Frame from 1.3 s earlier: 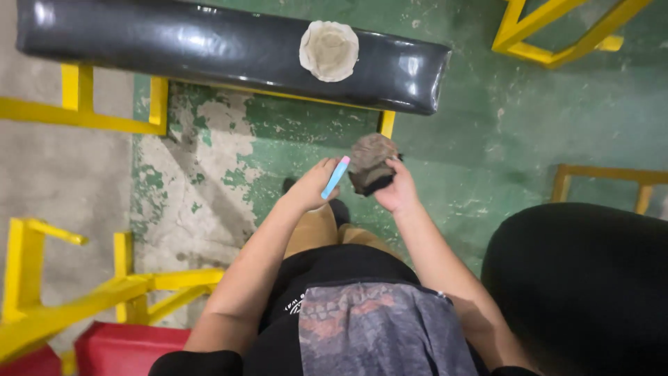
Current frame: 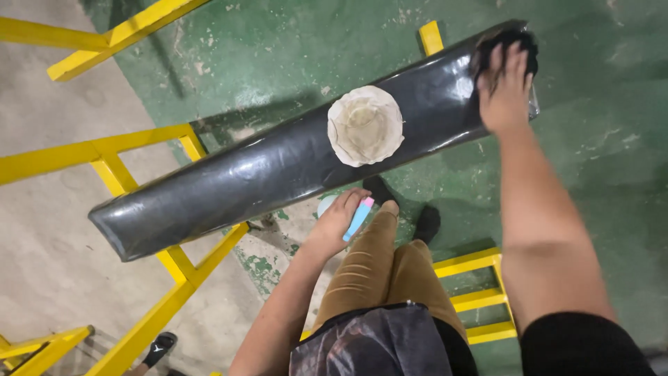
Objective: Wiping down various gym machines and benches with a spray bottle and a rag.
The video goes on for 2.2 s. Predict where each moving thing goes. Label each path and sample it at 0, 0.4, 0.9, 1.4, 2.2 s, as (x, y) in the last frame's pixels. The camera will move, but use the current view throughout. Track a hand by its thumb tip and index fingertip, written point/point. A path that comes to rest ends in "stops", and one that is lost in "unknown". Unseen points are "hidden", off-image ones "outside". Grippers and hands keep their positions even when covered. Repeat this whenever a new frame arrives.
spray bottle with blue and pink head: (355, 218) (342, 224) (351, 239) (361, 243) (367, 216)
dark rag: (506, 52) (445, 105) (420, 164) (404, 149) (499, 138)
white round bowl: (365, 126) (365, 126) (365, 126) (365, 126) (472, 107)
left hand: (363, 223)/(367, 194) (349, 230)/(353, 200) (356, 244)/(359, 215) (371, 246)/(368, 221) (372, 220)/(373, 190)
right hand: (476, 85)/(493, 50) (425, 133)/(432, 100) (428, 140)/(427, 139) (395, 128)/(405, 124) (505, 99)/(501, 105)

